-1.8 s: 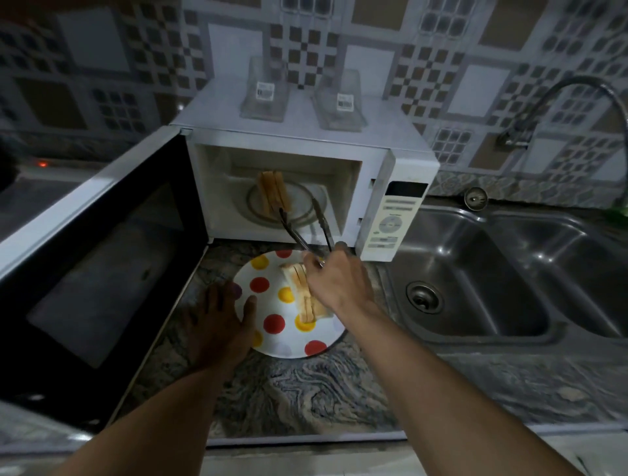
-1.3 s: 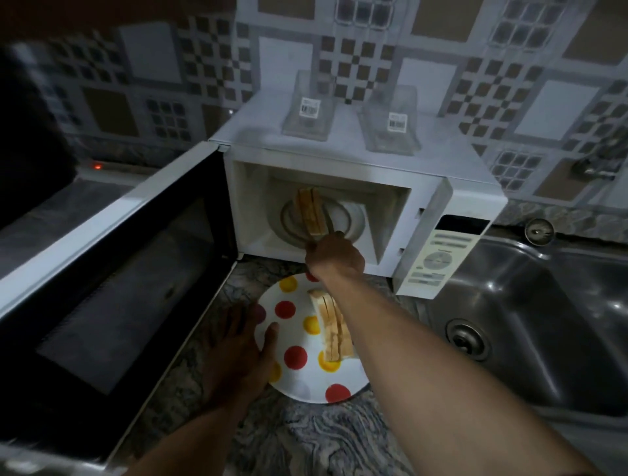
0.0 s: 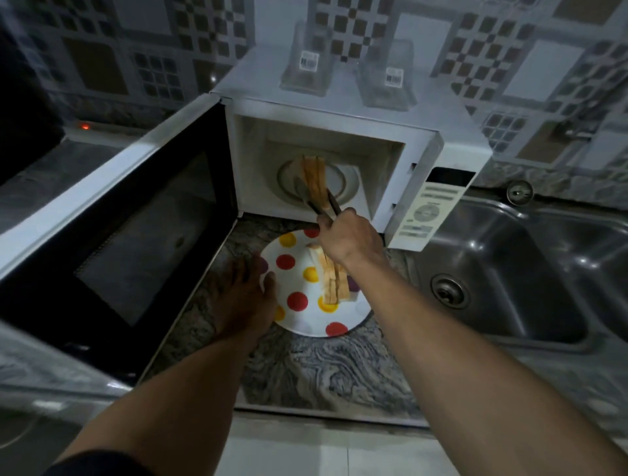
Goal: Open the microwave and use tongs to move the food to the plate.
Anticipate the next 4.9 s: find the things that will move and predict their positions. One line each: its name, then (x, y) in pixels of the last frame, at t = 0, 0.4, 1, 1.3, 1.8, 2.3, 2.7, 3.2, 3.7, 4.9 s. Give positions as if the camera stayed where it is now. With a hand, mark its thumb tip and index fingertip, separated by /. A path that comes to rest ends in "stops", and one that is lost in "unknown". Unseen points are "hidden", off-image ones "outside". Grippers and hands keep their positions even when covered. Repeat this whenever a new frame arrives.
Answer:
metal tongs: (325, 208) (320, 250) (310, 303) (314, 304) (314, 306) (316, 305) (314, 310) (327, 289) (314, 222) (341, 205)
stack of bread slices: (315, 181) (311, 213) (301, 264) (302, 271) (304, 272) (305, 273) (305, 276) stops
left hand: (269, 275)/(256, 259) (270, 275)/(255, 257) (263, 276)/(255, 258) (262, 273)/(255, 257) (259, 275)/(257, 254) (260, 274)/(257, 254) (263, 273)/(257, 253) (262, 267)/(257, 261) (311, 202)/(312, 230) (343, 175)/(346, 180)
right hand: (325, 211)/(341, 220) (324, 259)/(345, 267) (313, 318)/(337, 321) (315, 326)/(336, 327) (312, 328)/(333, 328) (315, 332)/(337, 330) (314, 334)/(334, 335) (325, 311)/(344, 309) (323, 248)/(314, 264) (345, 255)/(342, 254)

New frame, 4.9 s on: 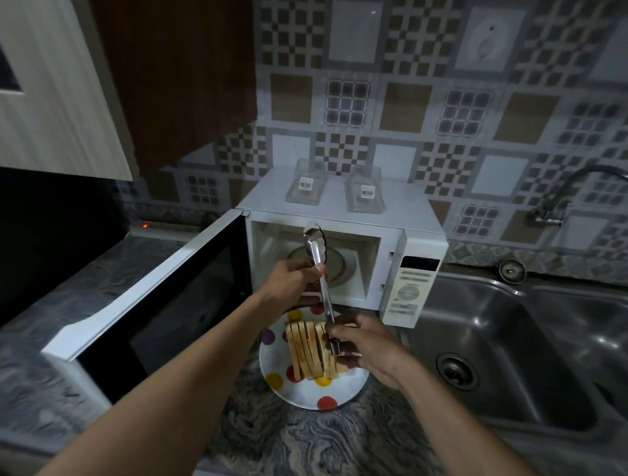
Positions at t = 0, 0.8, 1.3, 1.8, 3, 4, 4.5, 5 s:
metal tongs: (323, 287) (322, 290) (323, 301) (319, 300) (268, 352) (282, 357) (278, 359) (274, 359)
left hand: (322, 265)/(327, 267) (321, 269)/(324, 277) (326, 300)/(325, 280) (320, 292)/(325, 304) (282, 338)/(273, 348) (272, 351)/(275, 345) (282, 346)/(283, 353) (269, 363)/(285, 328)
right hand: (326, 326)/(326, 326) (330, 312)/(327, 303) (330, 314)/(321, 286) (326, 318)/(314, 314) (348, 360)/(355, 330) (364, 362)/(368, 344) (360, 372)/(364, 355) (367, 371)/(371, 336)

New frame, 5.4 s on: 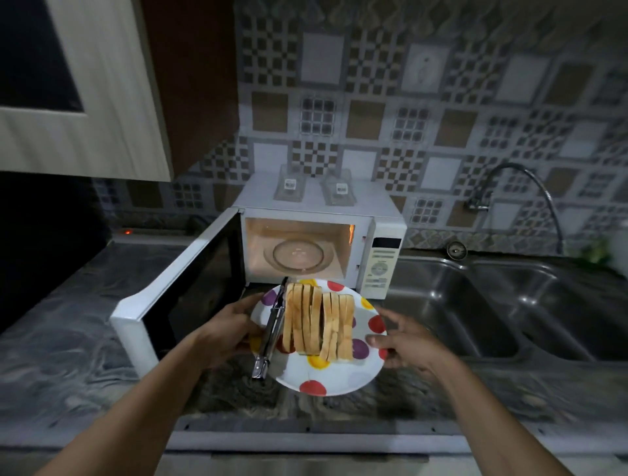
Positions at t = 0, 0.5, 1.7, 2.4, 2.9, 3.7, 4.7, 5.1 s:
metal tongs: (272, 328) (234, 408) outside outside outside (20, 319) (64, 319) (67, 323)
stack of bread slices: (302, 319) (280, 402) outside outside outside (42, 309) (81, 310) (85, 314)
stack of bread slices: (338, 326) (335, 425) outside outside outside (66, 313) (103, 313) (107, 316)
white polka-dot plate: (319, 336) (305, 439) outside outside outside (68, 323) (106, 325) (110, 328)
left hand: (262, 333)/(277, 299) (222, 401)/(248, 353) outside outside outside (20, 313)/(41, 291) (68, 297)/(74, 298) (62, 316)/(77, 308)
right hand: (368, 345)/(366, 310) (376, 440)/(379, 370) outside outside (11, 350)/(33, 308) (120, 319)/(131, 303) (145, 323)/(160, 310) (145, 322)/(165, 310)

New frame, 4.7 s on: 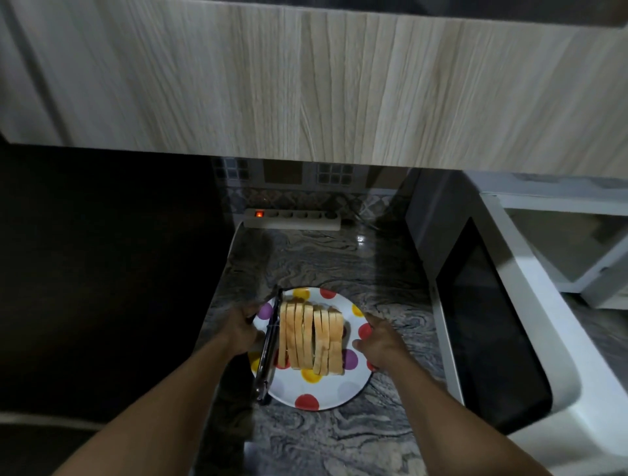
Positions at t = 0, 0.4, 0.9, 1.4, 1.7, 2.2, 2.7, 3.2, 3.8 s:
metal tongs: (269, 343) (269, 346) (265, 361) (265, 361) hidden hidden hidden hidden hidden
white polka-dot plate: (312, 347) (311, 349) (311, 349) (314, 333) stops
microwave door: (500, 324) (500, 324) (500, 324) (500, 324) (523, 335) (551, 330) (585, 300) (571, 268) (549, 253)
left hand: (258, 311)/(275, 316) (255, 336)/(263, 322) (265, 330)/(264, 324) (307, 295)/(317, 279) (423, 263)/(434, 236) (589, 278)/(569, 244) outside/(604, 225) outside/(625, 192) outside/(581, 194)
right hand: (352, 344)/(355, 322) (351, 342)/(360, 322) (357, 340)/(357, 325) (381, 336)/(386, 314) (487, 310)/(483, 284) outside outside outside outside

